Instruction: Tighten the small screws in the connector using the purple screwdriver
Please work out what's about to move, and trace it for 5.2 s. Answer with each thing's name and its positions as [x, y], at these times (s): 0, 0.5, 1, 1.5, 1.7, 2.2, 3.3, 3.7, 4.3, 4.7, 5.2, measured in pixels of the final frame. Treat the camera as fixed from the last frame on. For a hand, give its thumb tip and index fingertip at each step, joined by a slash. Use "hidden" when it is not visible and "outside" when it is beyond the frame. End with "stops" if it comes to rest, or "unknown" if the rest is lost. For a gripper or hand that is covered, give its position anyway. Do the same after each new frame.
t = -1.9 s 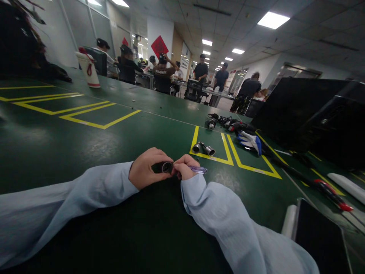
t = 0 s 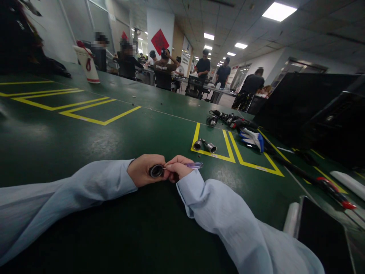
purple screwdriver: [185, 166] [183, 168] [185, 167] [185, 165] [185, 167] [173, 186] [188, 168] [193, 162] [197, 161] [179, 169] [168, 187]
metal cylindrical connector: [156, 170] [156, 169] [157, 170] [156, 172] [156, 170] [155, 167] [154, 165] [155, 163] [157, 170] [156, 169] [149, 173]
left hand: [168, 177]/[163, 177] [168, 174]/[162, 176] [168, 175]/[164, 177] [168, 176]/[163, 178] [168, 175]/[163, 177] [161, 174]/[159, 174] [165, 169]/[161, 170] [167, 170]/[165, 165] [163, 173]/[165, 174] [162, 175]/[166, 169] [154, 179]/[159, 174]
right hand: [167, 167]/[168, 168] [166, 165]/[167, 167] [168, 166]/[169, 168] [167, 167]/[169, 167] [168, 166]/[170, 168] [157, 177]/[154, 180] [170, 163]/[171, 164] [178, 161]/[181, 163] [184, 159]/[185, 160] [170, 165]/[167, 162] [161, 177]/[159, 178]

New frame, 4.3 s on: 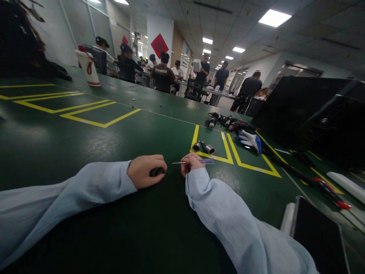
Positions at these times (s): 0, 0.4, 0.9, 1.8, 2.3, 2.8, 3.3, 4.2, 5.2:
purple screwdriver: [195, 162] [178, 170] [167, 187] [163, 195] [163, 196] [170, 182] [176, 171] [226, 149] [175, 170]
metal cylindrical connector: [157, 171] [156, 170] [149, 174] [144, 169] [144, 171] [146, 169] [156, 164] [233, 145] [218, 152]
metal cylindrical connector: [197, 146] [197, 146] [197, 146] [197, 146] [197, 146] [197, 146] [197, 146] [202, 145] [146, 160]
left hand: [163, 174]/[164, 175] [161, 176]/[165, 170] [154, 180]/[158, 175] [147, 178]/[155, 169] [149, 180]/[155, 169] [154, 179]/[157, 169] unknown
right hand: [183, 160]/[184, 161] [169, 166]/[166, 163] [161, 178]/[158, 178] [158, 181]/[153, 183] [161, 180]/[156, 183] [157, 172]/[160, 171] [159, 165]/[168, 160] [225, 149]/[228, 147] [172, 157]/[173, 155]

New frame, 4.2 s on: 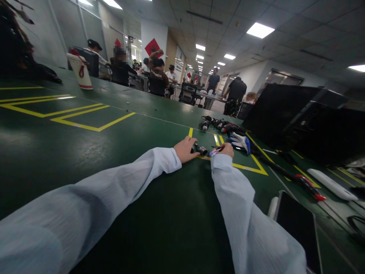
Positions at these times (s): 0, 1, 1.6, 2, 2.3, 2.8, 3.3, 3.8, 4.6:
purple screwdriver: [217, 150] [170, 170] [179, 161] [162, 177] [168, 171] [169, 172] [156, 184] [179, 175] [169, 176]
metal cylindrical connector: [223, 147] [210, 153] stops
metal cylindrical connector: [195, 147] [143, 162] [143, 149] [145, 148] [146, 152] [151, 154] [136, 151] [136, 152] [141, 164]
left hand: [198, 153]/[197, 142] [148, 165]/[153, 158] [148, 167]/[161, 167] [150, 168]/[155, 170] [148, 170]/[157, 174] [148, 174]/[155, 180] [141, 155]/[142, 147] [145, 157]/[145, 147] [147, 171]/[151, 160]
right hand: [216, 150]/[219, 148] [167, 158]/[169, 157] [176, 159]/[177, 157] [154, 170]/[156, 167] [159, 166]/[159, 166] [159, 165]/[159, 166] [145, 178]/[144, 175] [159, 161]/[155, 180] [149, 167]/[151, 188]

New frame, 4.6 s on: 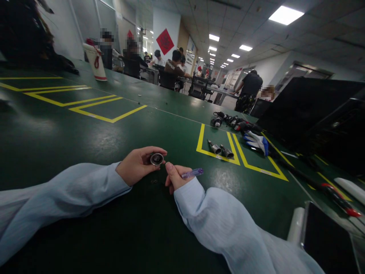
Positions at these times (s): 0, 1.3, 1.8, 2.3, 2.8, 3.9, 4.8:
purple screwdriver: [186, 175] [186, 175] [182, 178] [185, 176] [185, 176] [181, 183] [177, 182]
right hand: [165, 163]/[166, 185] [168, 162]/[160, 169] [165, 166]/[157, 173] [167, 181]/[163, 177] [169, 180]/[166, 180] [165, 170]/[161, 169] [162, 186]/[157, 186]

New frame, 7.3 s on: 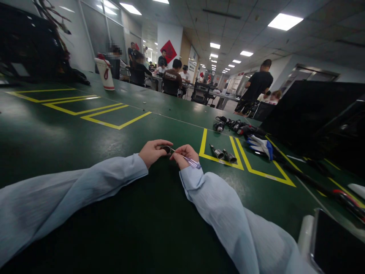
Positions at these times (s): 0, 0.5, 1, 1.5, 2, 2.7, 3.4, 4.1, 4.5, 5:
purple screwdriver: [187, 159] [189, 147] [186, 151] stops
metal cylindrical connector: [165, 149] [169, 142] [168, 145] [167, 147] [166, 147] [165, 147] [166, 147] [166, 146] [166, 147] [167, 149]
left hand: [170, 153]/[172, 144] [177, 148]/[174, 140] [176, 152]/[174, 148] [174, 151]/[171, 149] stops
right hand: [174, 154]/[176, 153] [180, 143]/[176, 143] [178, 146]/[175, 146] stops

